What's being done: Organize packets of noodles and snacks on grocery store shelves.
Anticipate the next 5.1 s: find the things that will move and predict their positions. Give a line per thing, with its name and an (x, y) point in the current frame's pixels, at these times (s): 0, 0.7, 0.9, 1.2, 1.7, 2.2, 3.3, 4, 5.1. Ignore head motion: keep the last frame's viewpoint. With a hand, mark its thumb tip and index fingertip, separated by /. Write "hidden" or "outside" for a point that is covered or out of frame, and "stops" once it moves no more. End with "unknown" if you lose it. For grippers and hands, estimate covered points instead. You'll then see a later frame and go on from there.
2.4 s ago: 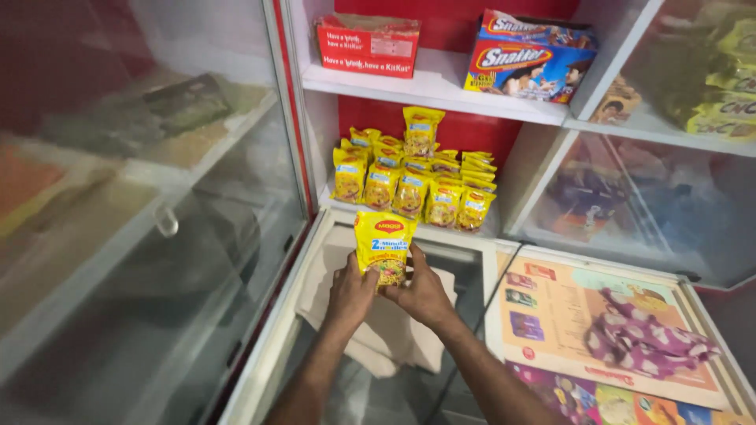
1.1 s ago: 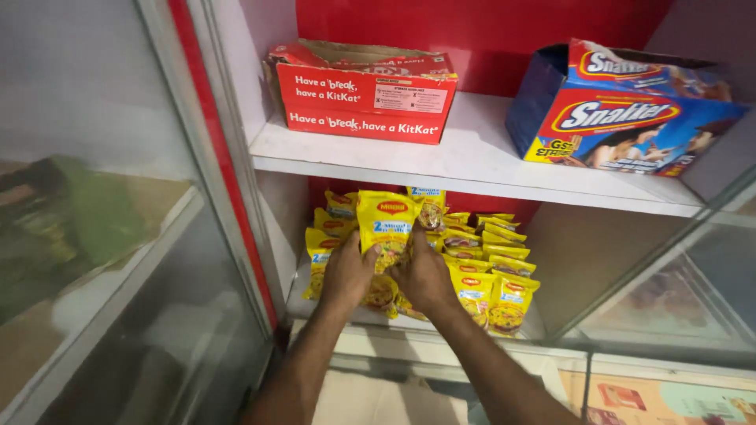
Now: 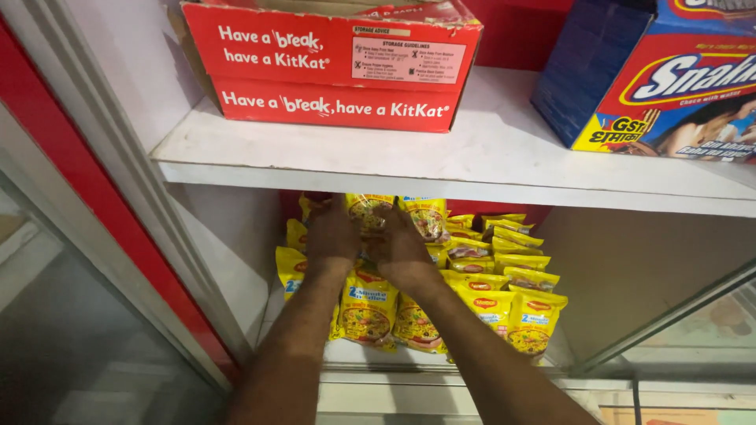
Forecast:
left hand: (358, 222)/(338, 189) (353, 242)/(333, 204) (347, 263)/(324, 222) (363, 371)/(339, 326) outside unknown
right hand: (375, 247)/(373, 211) (370, 273)/(381, 228) (370, 299)/(379, 241) (381, 404)/(399, 317) outside unknown

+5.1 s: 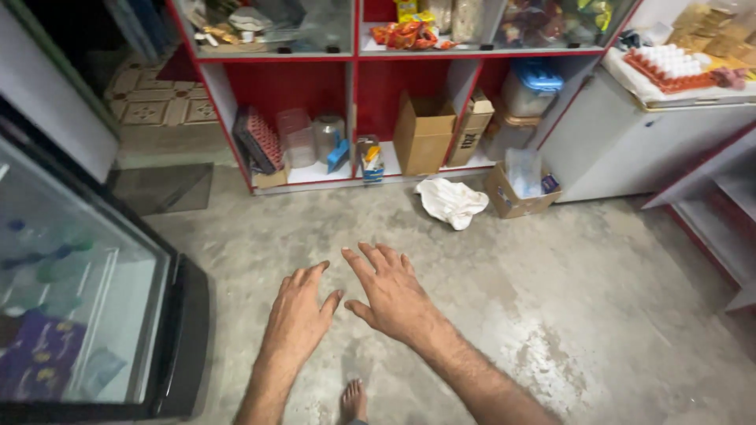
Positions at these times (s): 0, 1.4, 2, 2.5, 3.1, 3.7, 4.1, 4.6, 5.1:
yellow Maggi noodle packet: (408, 8) (408, 8) (408, 8) (408, 8) (408, 8) (408, 8) (408, 8) (408, 8) (384, 17)
left hand: (340, 294)/(323, 261) (396, 125)/(385, 105) (400, 81)/(391, 68) (380, 43)/(375, 26) (386, 29)/(381, 13) (383, 18)/(377, 7) (377, 12)/(372, 6) (373, 14)/(371, 14) (383, 31)/(370, 24)
right hand: (352, 310)/(348, 250) (411, 120)/(412, 82) (410, 78)/(410, 47) (384, 37)/(386, 9) (393, 32)/(391, 9) (388, 18)/(390, 2) (382, 11)/outside (380, 18)/outside (381, 25)/(387, 27)

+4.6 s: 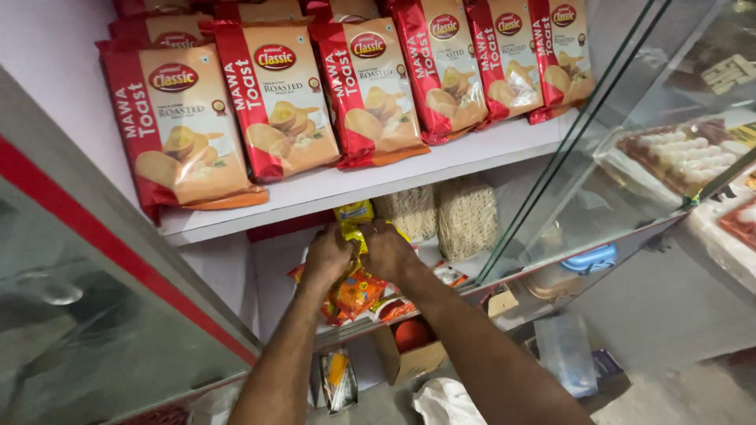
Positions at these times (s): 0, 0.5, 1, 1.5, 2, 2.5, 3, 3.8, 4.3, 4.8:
yellow Maggi noodle packet: (353, 214) (364, 215) (360, 218) (361, 215) (356, 221) (338, 235) (329, 247) (370, 280) (403, 320) outside
left hand: (352, 240)/(347, 229) (364, 230)/(341, 210) (355, 235)/(348, 222) (362, 217)/(343, 206) (348, 213)/(346, 206) (328, 205)/(320, 197) (316, 225)/(313, 216) (360, 267)/(347, 261) (389, 318)/(374, 310) outside/(358, 412)
right hand: (365, 258)/(362, 225) (363, 245)/(372, 237) (350, 240)/(349, 222) (352, 239)/(357, 229) (351, 239)/(345, 223) (345, 220)/(355, 204) (329, 244)/(336, 240) (375, 267)/(372, 254) (414, 311)/(402, 291) outside/(383, 369)

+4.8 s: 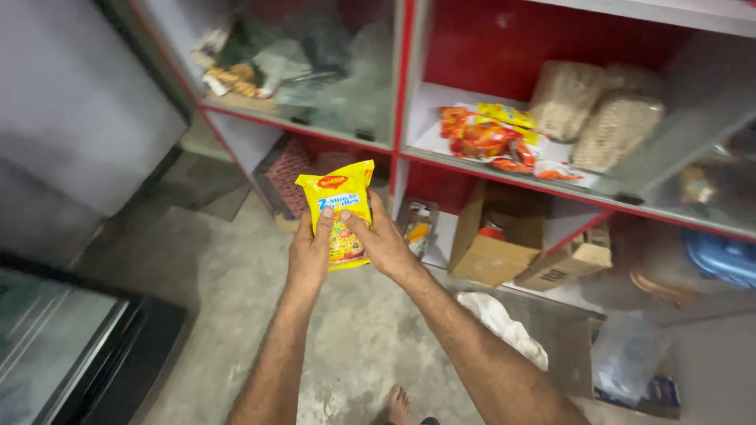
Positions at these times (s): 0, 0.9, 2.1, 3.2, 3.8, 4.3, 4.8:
yellow Maggi noodle packet: (340, 216) (150, 338) outside outside hidden hidden hidden
left hand: (325, 210)/(329, 210) (119, 349)/(127, 334) outside outside unknown
right hand: (346, 213)/(358, 187) (143, 339)/(170, 278) outside outside unknown

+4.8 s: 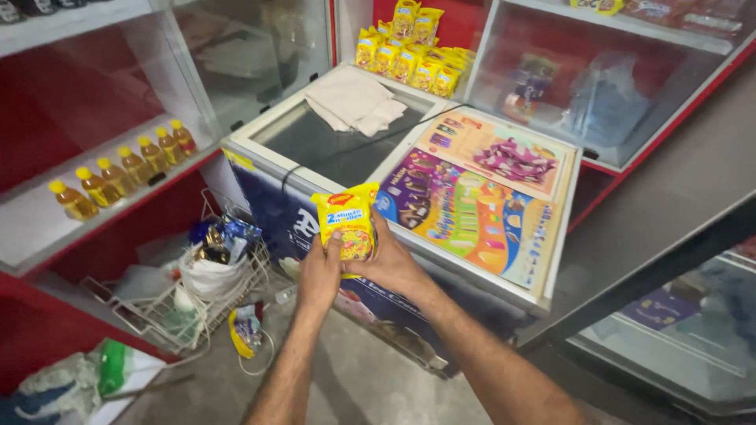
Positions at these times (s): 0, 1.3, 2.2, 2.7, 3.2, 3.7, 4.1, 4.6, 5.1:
yellow Maggi noodle packet: (347, 229) (299, 98) (319, 55) (326, 42) (338, 20) (348, 10) (354, 7) (361, 3) (366, 5)
left hand: (336, 234)/(332, 237) (298, 113)/(292, 115) (316, 75)/(314, 63) (324, 68)/(322, 54) (335, 46)/(336, 28) (347, 37)/(342, 11) (349, 32)/(347, 5) (357, 24)/outside (364, 15)/(362, 1)
right hand: (340, 269)/(373, 206) (298, 123)/(315, 101) (308, 72)/(335, 57) (315, 59)/(336, 38) (335, 41)/(354, 21) (344, 29)/(361, 9) (350, 28)/(369, 7) (362, 22)/(377, 2) (362, 25)/(371, 7)

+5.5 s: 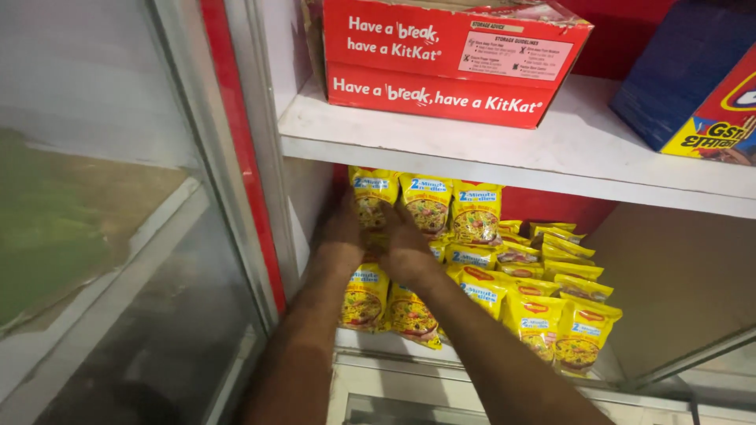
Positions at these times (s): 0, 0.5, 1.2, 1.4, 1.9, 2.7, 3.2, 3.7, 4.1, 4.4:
left hand: (361, 212)/(352, 185) (365, 241)/(356, 195) outside outside outside outside outside outside outside outside
right hand: (369, 250)/(384, 201) (376, 276)/(374, 234) outside outside outside outside outside outside outside outside

